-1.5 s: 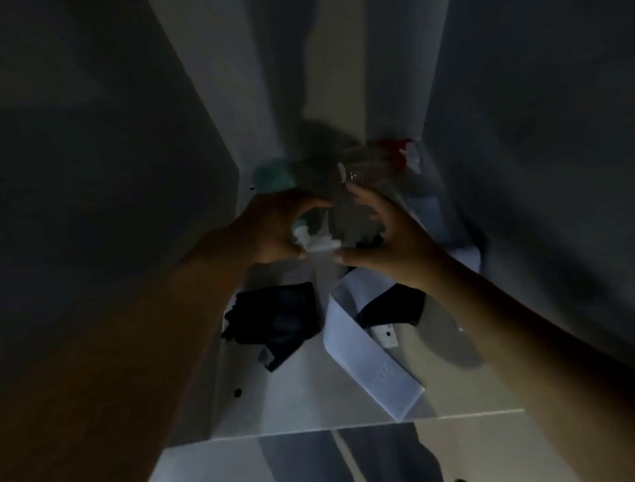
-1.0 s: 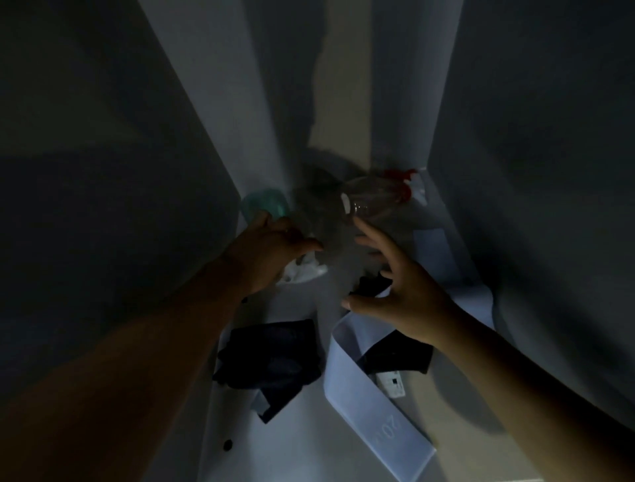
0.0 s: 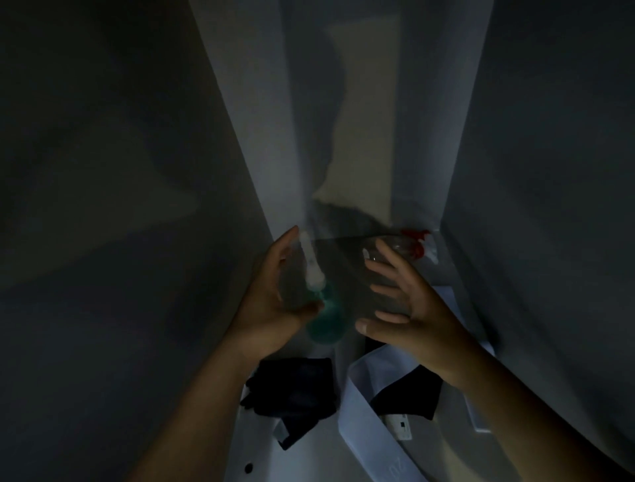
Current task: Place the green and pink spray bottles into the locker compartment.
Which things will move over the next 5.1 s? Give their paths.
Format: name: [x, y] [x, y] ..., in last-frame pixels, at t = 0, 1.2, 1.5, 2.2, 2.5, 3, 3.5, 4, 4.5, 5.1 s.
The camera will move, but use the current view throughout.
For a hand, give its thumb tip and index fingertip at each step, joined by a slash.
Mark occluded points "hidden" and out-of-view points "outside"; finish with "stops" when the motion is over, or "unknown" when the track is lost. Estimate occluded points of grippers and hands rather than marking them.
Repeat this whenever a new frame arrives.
green spray bottle: [323, 308] [323, 308] [323, 308] [323, 308] [323, 308] [326, 312] [314, 330] [263, 442] [261, 453] [257, 453]
pink spray bottle with red and white trigger: [399, 248] [402, 246] [418, 245] [396, 324] [411, 363] [387, 344] [374, 363] [326, 441] [321, 450] [326, 449]
left hand: [328, 304]/[308, 228] [398, 277]/[397, 229] [421, 267]/[395, 237] [415, 387]/[379, 300] [351, 335]/[313, 269] [334, 284]/[318, 230] [311, 299]/[300, 253] [247, 425]/[224, 366] [243, 441]/[213, 383] outside/[156, 469]
right hand: [355, 325]/[377, 244] [424, 310]/[469, 254] [428, 300]/[460, 240] [412, 317]/[412, 224] [389, 326]/[387, 277] [381, 325]/[383, 262] [368, 339]/[379, 261] [315, 413]/[316, 336] [302, 449]/[317, 367] outside/[428, 420]

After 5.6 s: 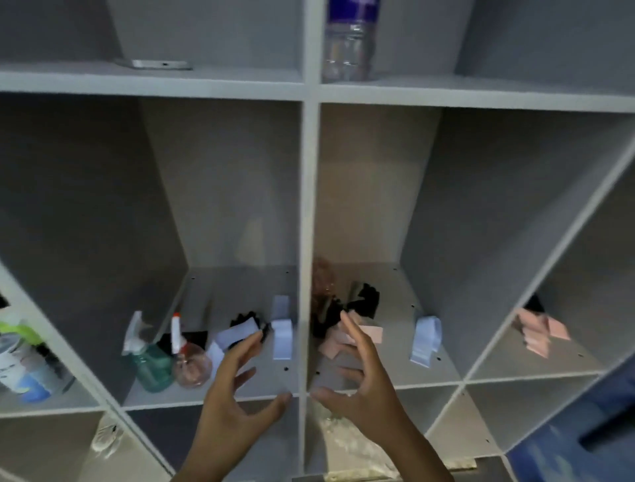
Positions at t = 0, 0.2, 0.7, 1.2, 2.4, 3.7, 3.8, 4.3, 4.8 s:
pink spray bottle with grey trigger: [322, 278] [322, 278] [322, 278] [322, 278] [325, 280] [371, 345] stops
left hand: [289, 395]/[262, 334] [374, 394]/[340, 331] [394, 327]/[370, 282] [371, 304]/[345, 276] [337, 306]/[315, 290] [383, 337]/[370, 297] [387, 333]/[369, 294] [494, 353]/[464, 293] outside/[593, 324]
right hand: [310, 388]/[343, 314] [395, 383]/[426, 312] [414, 319]/[427, 266] [375, 292]/[369, 252] [334, 285]/[332, 280] [369, 336]/[370, 324] [372, 338]/[374, 320] [507, 351]/[508, 288] outside

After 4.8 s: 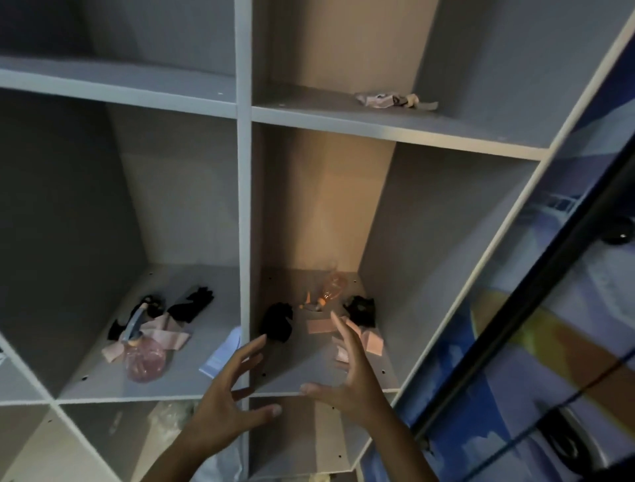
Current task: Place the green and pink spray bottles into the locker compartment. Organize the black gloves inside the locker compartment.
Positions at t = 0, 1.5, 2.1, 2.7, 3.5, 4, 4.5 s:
pink spray bottle with grey trigger: [328, 289] [321, 296] [322, 301] [312, 358] [318, 331] hidden hidden
left hand: [279, 409]/[264, 339] [307, 327]/[285, 305] [313, 318]/[293, 287] [301, 367]/[289, 336] [294, 370]/[274, 335] [80, 454]/[13, 424] outside
right hand: [300, 389]/[332, 315] [320, 295]/[316, 295] [316, 311]/[316, 290] [310, 366]/[310, 346] [312, 357]/[325, 307] [115, 436]/[108, 359] outside

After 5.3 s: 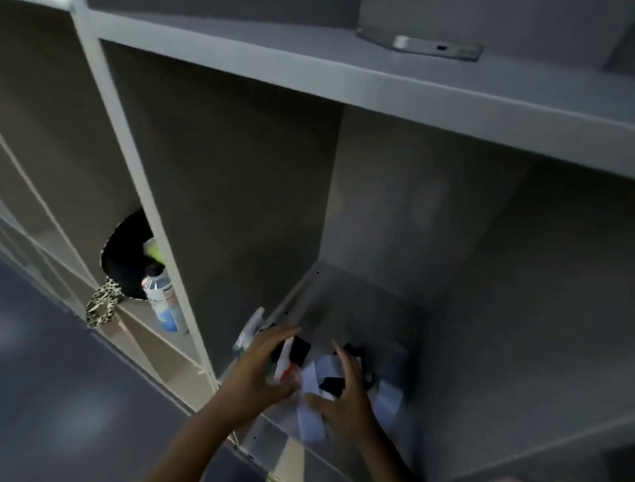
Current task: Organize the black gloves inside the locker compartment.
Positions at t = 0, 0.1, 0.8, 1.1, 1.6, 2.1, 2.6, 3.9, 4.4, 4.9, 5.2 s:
green spray bottle: [248, 336] [248, 336] [248, 336] [248, 336] [248, 336] [248, 336] [248, 336] [255, 358] [270, 336] [280, 329] [282, 328]
pink spray bottle with red and white trigger: [288, 370] [288, 370] [288, 370] [288, 370] [288, 370] [288, 370] [288, 370] [282, 378] [295, 352] [305, 344] [308, 344]
black fingerless glove: [297, 350] [297, 350] [297, 350] [297, 350] [297, 350] [298, 336] [349, 340] [372, 400] stops
black fingerless glove: [335, 383] [335, 383] [342, 382] [360, 376] [351, 395] stops
lavender resistance band: [312, 388] [312, 388] [317, 395] [348, 369] [335, 382] stops
left hand: [299, 382]/[299, 331] [294, 379]/[303, 329] [284, 373]/[300, 344] [300, 371]/[315, 343] [301, 341]/[318, 308] [300, 332]/[314, 321] [289, 345]/[309, 316] [254, 348]/[271, 302] [275, 315]/[290, 282] [284, 304]/[297, 274] [295, 318]/[301, 267]
right hand: [301, 390]/[332, 343] [301, 388]/[331, 343] [325, 386]/[320, 387] [356, 376]/[354, 380] [313, 352]/[323, 327] [256, 398]/[261, 383] [368, 358]/[366, 349] [264, 376]/[293, 321] [281, 346]/[310, 304] [297, 326]/[313, 290] [298, 334]/[339, 290]

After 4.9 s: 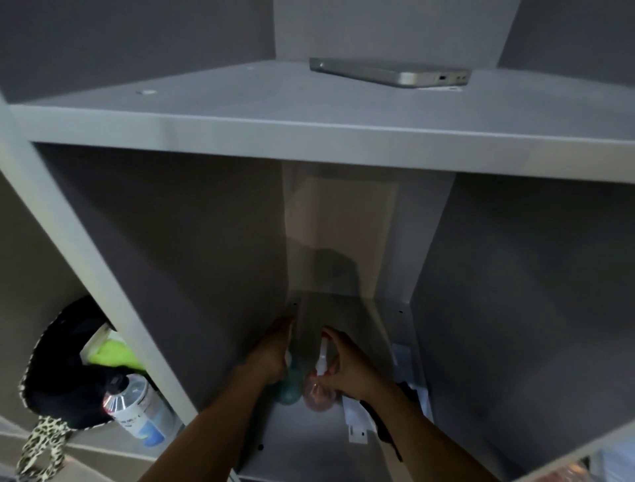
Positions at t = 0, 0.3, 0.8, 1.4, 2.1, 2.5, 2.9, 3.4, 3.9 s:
pink spray bottle with grey trigger: [557, 479] [557, 479] [557, 479] [557, 479] [572, 475] outside outside outside [301, 429]
left hand: [289, 357]/[289, 318] [314, 370]/[298, 312] outside/[406, 420] outside outside/[601, 418] outside outside outside/[355, 441] [314, 437]/[288, 369]
right hand: [314, 376]/[315, 331] [324, 386]/[346, 321] outside/[483, 429] outside outside outside outside outside/[377, 469] outside/[366, 446]

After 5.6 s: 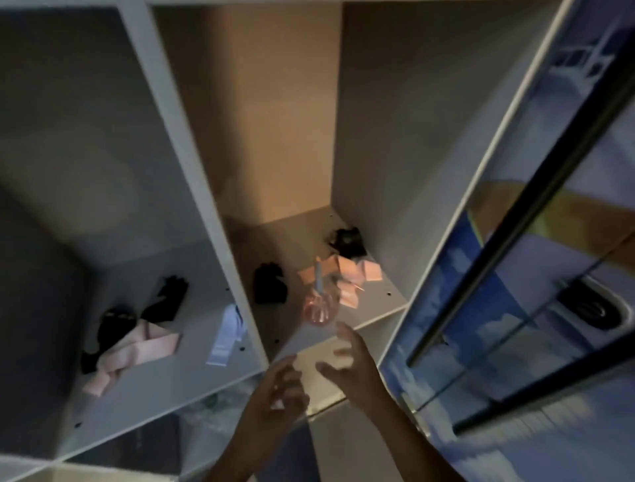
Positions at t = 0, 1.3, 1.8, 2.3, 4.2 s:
pink spray bottle with grey trigger: [319, 302] hidden hidden outside outside

